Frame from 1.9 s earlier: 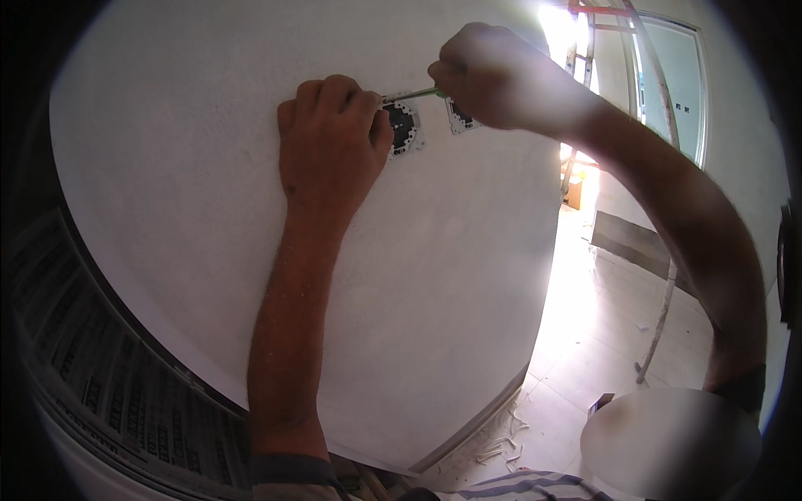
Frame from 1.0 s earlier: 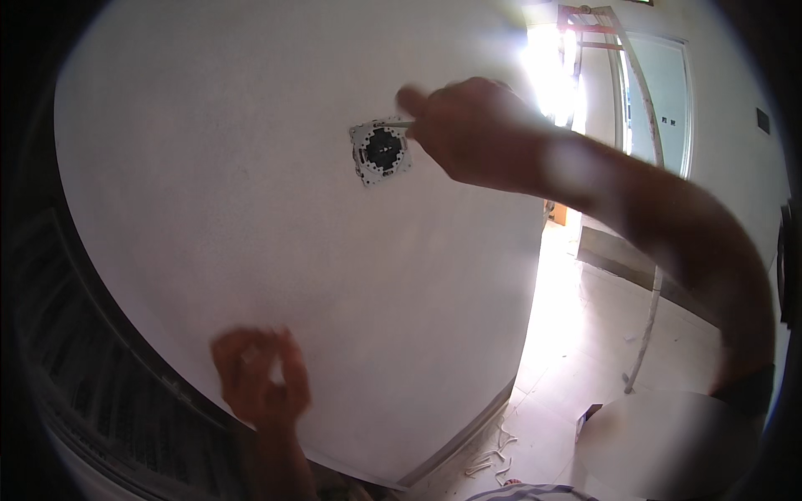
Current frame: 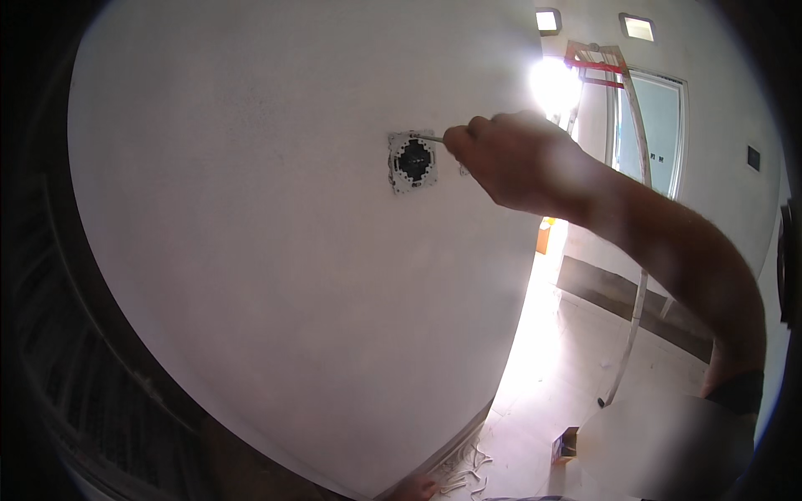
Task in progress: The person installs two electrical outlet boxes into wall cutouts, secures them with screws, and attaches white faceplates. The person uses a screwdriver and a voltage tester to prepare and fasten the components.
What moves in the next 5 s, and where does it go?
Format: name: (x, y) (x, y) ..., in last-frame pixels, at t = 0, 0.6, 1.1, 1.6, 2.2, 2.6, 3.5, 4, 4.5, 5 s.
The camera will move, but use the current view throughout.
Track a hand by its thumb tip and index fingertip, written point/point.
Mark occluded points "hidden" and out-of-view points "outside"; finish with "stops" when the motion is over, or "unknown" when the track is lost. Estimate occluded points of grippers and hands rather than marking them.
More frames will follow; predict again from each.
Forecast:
small light-green tester screwdriver: (439, 140) (482, 210) (471, 210) (469, 214) (449, 194) (476, 200) (452, 192) hidden hidden hidden
left hand: (437, 486)/(434, 482) (434, 216)/(447, 207) (437, 200)/(441, 190) (439, 201)/(441, 191) (440, 198)/(460, 189) (525, 346)/(529, 341) (465, 491)/(465, 486) (495, 468)/(494, 462) outside outside
right hand: (475, 163)/(469, 145) (477, 216)/(476, 208) (465, 211)/(461, 203) (467, 214)/(460, 202) (475, 221)/(460, 192) (463, 203)/(465, 186) (458, 200)/(469, 203) (511, 220)/(502, 220) outside outside

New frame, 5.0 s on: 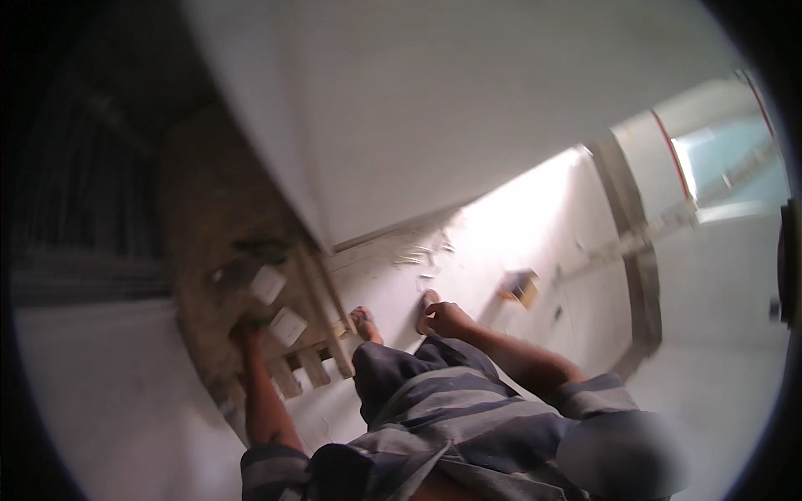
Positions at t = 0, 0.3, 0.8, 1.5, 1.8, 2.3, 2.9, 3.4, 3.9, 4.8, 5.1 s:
long green-and-black screwdriver: hidden (561, 278) (561, 278) (561, 278) (561, 278) (561, 278) (559, 286) (556, 307) (519, 299) (542, 291) hidden
teal-and-black flathead screwdriver: hidden (559, 321) (559, 321) (559, 321) (559, 321) (559, 321) (559, 321) (556, 320) (528, 312) (547, 300) (528, 328)
left hand: (259, 315)/(245, 310) (255, 313)/(241, 295) (246, 330)/(238, 336) (488, 326)/(484, 326) (518, 331)/(506, 322) (528, 347)/(518, 331) (537, 343)/(529, 329) (534, 344)/(526, 331) (528, 349)/(517, 338) (524, 354)/(509, 345) (524, 353)/(506, 345)
right hand: (425, 324)/(426, 315) (487, 357)/(487, 358) (515, 367)/(512, 367) (571, 363)/(567, 365) (573, 356)/(570, 358) (558, 309)/(557, 310) (551, 303)/(549, 304) (545, 322)/(544, 324) (517, 316)/(514, 319) (544, 311)/(541, 308) (527, 332)/(526, 328)

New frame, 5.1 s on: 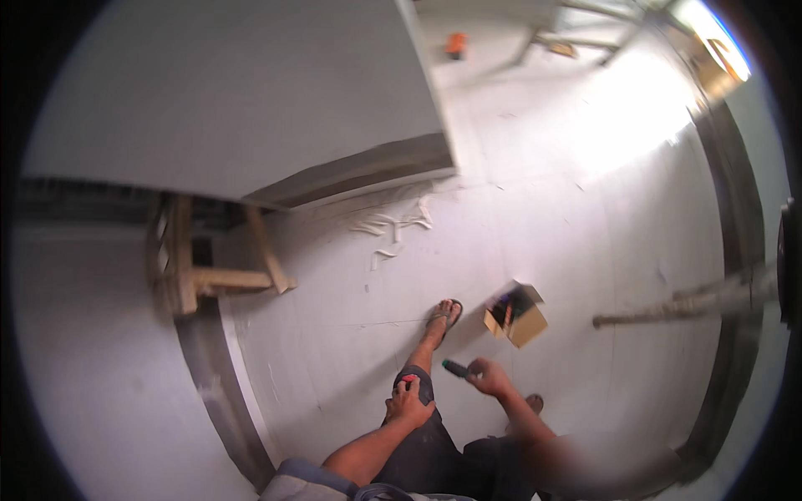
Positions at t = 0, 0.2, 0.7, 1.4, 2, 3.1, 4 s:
long green-and-black screwdriver: hidden hidden hidden hidden (534, 322) (188, 281) (192, 291)
teal-and-black flathead screwdriver: (457, 369) (436, 388) (422, 373) (422, 399) (384, 377) (198, 344) (179, 322)
left hand: (433, 403)/(415, 377) (434, 393)/(418, 365) (432, 386)/(428, 374) (420, 409)/(414, 395) (398, 383)/(387, 376) (214, 339)/(222, 347) (190, 317)/(198, 322)
right hand: (465, 376)/(470, 368) (450, 390)/(455, 383) (454, 346)/(455, 339) (522, 337)/(523, 341) (533, 350)/(533, 353) (188, 282)/(194, 284) (192, 199)/(201, 182)

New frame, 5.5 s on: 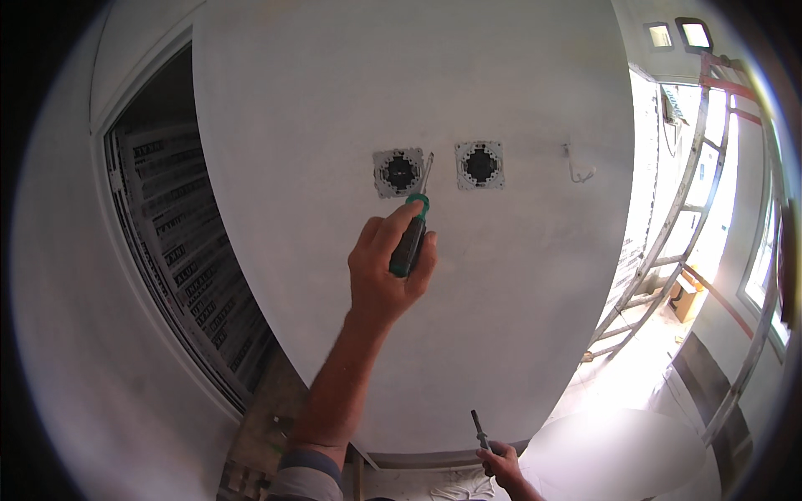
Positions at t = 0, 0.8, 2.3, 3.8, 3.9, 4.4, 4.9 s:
teal-and-black flathead screwdriver: (410, 235) (459, 119) (467, 122) (469, 122) (466, 121) (420, 98) (537, 122)
pliers with green-black handles: (482, 438) (468, 190) (442, 193) (444, 194) (454, 190) (519, 237) (546, 239)
left hand: (429, 236)/(419, 204) (445, 151)/(421, 140) (449, 158)/(424, 159) (441, 155)/(426, 151) (444, 157)/(426, 147) (434, 128)/(422, 117) (530, 145)/(503, 133)
right hand: (479, 451)/(481, 450) (466, 218)/(466, 200) (452, 207)/(444, 202) (449, 209)/(440, 207) (455, 207)/(446, 204) (514, 253)/(505, 251) (543, 252)/(531, 246)

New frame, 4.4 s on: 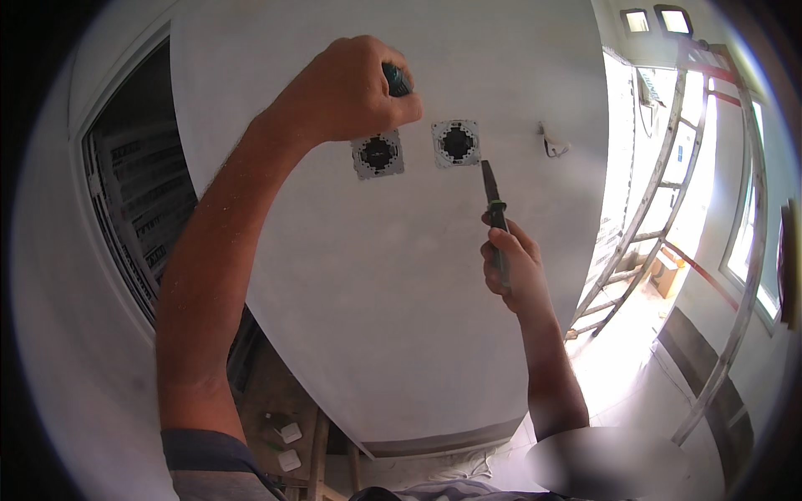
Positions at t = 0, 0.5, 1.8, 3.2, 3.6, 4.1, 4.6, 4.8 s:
teal-and-black flathead screwdriver: (396, 79) (509, 98) (526, 96) (388, 147) (356, 277) (446, 245) (374, 198) (394, 154)
pliers with green-black handles: (496, 210) (523, 211) (509, 164) (512, 228) (496, 252) (501, 235) (480, 245) (442, 232)
left hand: (410, 107)/(398, 97) (503, 121)/(477, 110) (510, 122)/(489, 118) (410, 163)/(403, 140) (374, 281)/(372, 257) (455, 252)/(451, 219) (394, 197)/(385, 172) (413, 159)/(407, 140)
right hand: (493, 226)/(483, 225) (521, 224)/(509, 219) (507, 177)/(499, 180) (509, 244)/(502, 235) (492, 269)/(489, 258) (495, 253)/(493, 241) (469, 269)/(478, 243) (434, 260)/(448, 226)

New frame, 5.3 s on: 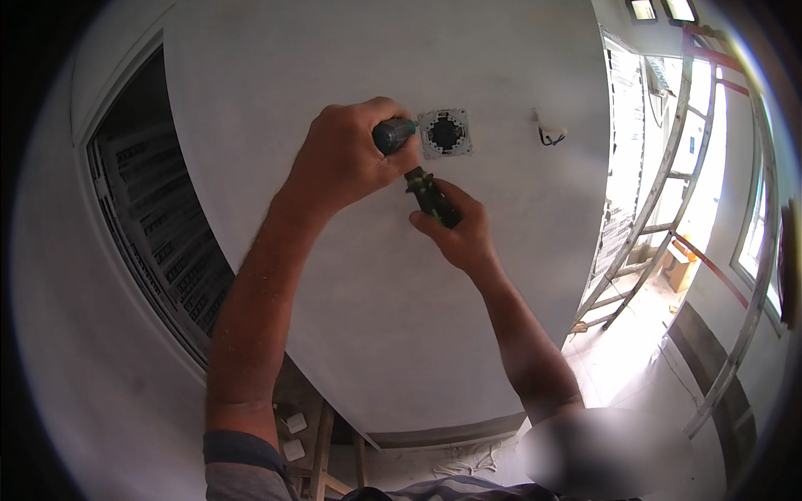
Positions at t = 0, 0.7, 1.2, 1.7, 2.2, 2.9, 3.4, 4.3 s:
long green-and-black screwdriver: hidden (274, 474) (274, 474) (274, 474) (274, 474) (271, 472) (303, 457) (446, 364)
teal-and-black flathead screwdriver: (393, 134) (348, 384) (305, 465) (260, 446) stops
pliers with green-black handles: (425, 189) (386, 367) (318, 464) (265, 444) stops
left hand: (408, 141)/(401, 123) (371, 381)/(354, 362) (315, 459)/(317, 465) (272, 444)/(265, 449) (273, 443)/(264, 447) (276, 469)/(277, 477) (272, 498)/(277, 499) (434, 382)/(436, 372)
right hand: (415, 212)/(430, 183) (393, 368)/(384, 362) (324, 486)/(317, 460) (338, 477)/(340, 469) (362, 473)/(367, 467) (364, 472)/(370, 467) (343, 485)/(347, 481) (445, 379)/(459, 348)

